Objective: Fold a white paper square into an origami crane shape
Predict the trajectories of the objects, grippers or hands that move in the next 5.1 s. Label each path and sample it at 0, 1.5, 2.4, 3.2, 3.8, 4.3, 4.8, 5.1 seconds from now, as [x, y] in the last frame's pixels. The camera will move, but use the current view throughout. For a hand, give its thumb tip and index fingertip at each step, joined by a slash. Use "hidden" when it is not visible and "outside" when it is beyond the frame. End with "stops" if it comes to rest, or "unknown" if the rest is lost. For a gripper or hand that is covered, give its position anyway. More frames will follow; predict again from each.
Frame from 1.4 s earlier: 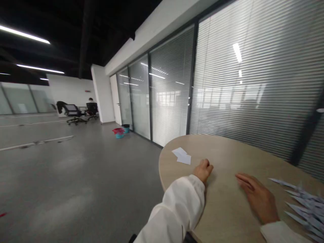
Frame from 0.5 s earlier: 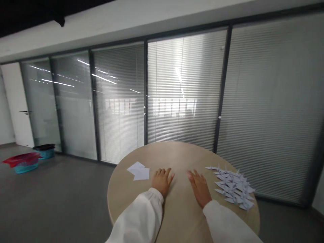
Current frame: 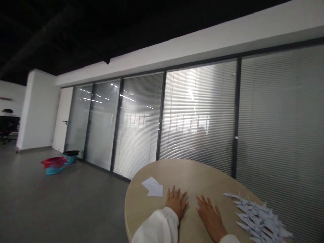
right hand: [199, 211]/[198, 199] [204, 211]/[202, 202] stops

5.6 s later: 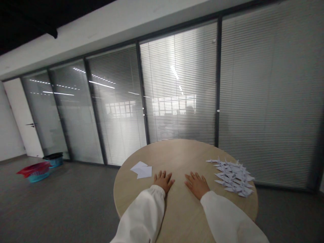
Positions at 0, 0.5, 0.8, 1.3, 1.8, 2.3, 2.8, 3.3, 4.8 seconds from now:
white paper square: [144, 172] [144, 172] [144, 172] [148, 170] [149, 171] [148, 172] [142, 168] [176, 170] [181, 172]
left hand: [174, 180]/[171, 174] [174, 180]/[171, 173] [173, 180]/[171, 173] [151, 175]/[151, 171] [149, 171]/[149, 173] [148, 170]/[147, 172] [140, 164]/[139, 165] [168, 161]/[168, 165] [177, 168]/[179, 169]

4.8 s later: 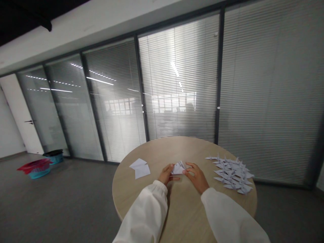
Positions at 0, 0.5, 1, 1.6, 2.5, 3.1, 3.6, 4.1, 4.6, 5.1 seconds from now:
white paper square: [178, 169] [179, 170] [179, 168] [178, 169] [183, 175] [184, 177] [185, 177] [185, 177] [185, 178] [183, 174]
left hand: [174, 165]/[177, 166] [184, 178]/[181, 167] [180, 171]/[179, 167] [181, 173]/[179, 169] [184, 177]/[183, 174] [185, 177]/[182, 176] [185, 176]/[182, 176] [184, 176]/[182, 177] [184, 176]/[182, 177] [180, 169]/[177, 167]

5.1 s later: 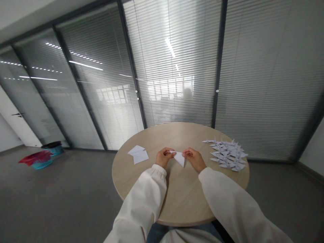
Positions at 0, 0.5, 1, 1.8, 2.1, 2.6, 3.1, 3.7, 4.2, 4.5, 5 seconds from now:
left hand: [177, 153]/[174, 151] [173, 150]/[171, 150] [173, 150]/[171, 147] [179, 157]/[179, 157] [180, 158]/[180, 160] [181, 161]/[182, 164] [178, 162]/[180, 152] [178, 154]/[177, 155] [177, 154]/[176, 151] [177, 154]/[175, 154] [177, 155]/[175, 154]

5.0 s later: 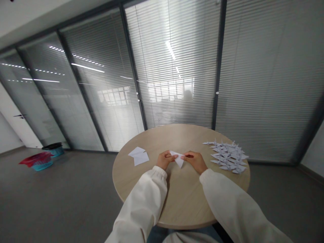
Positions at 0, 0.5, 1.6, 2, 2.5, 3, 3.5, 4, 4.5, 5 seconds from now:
left hand: [178, 156]/[176, 155] [178, 156]/[175, 151] [178, 155]/[176, 154] [176, 153]/[175, 153] [173, 151]/[172, 152] [171, 149]/[170, 145] [178, 154]/[178, 155] [178, 154]/[178, 156] [179, 156]/[179, 158] [182, 160]/[182, 164]

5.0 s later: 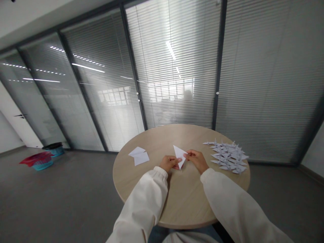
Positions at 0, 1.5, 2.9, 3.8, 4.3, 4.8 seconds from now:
white paper square: [180, 156] [181, 153] [186, 160] [185, 161] [191, 156] [187, 158]
left hand: [182, 160]/[182, 164] [181, 158]/[180, 160] [182, 160]/[181, 161] [181, 159]/[181, 160] [181, 160]/[181, 161] [178, 155]/[178, 153]
right hand: [185, 154]/[185, 155] [186, 152]/[186, 153] [190, 150]/[188, 150] [189, 151]/[187, 150] [197, 146]/[195, 145] [192, 148]/[190, 147]

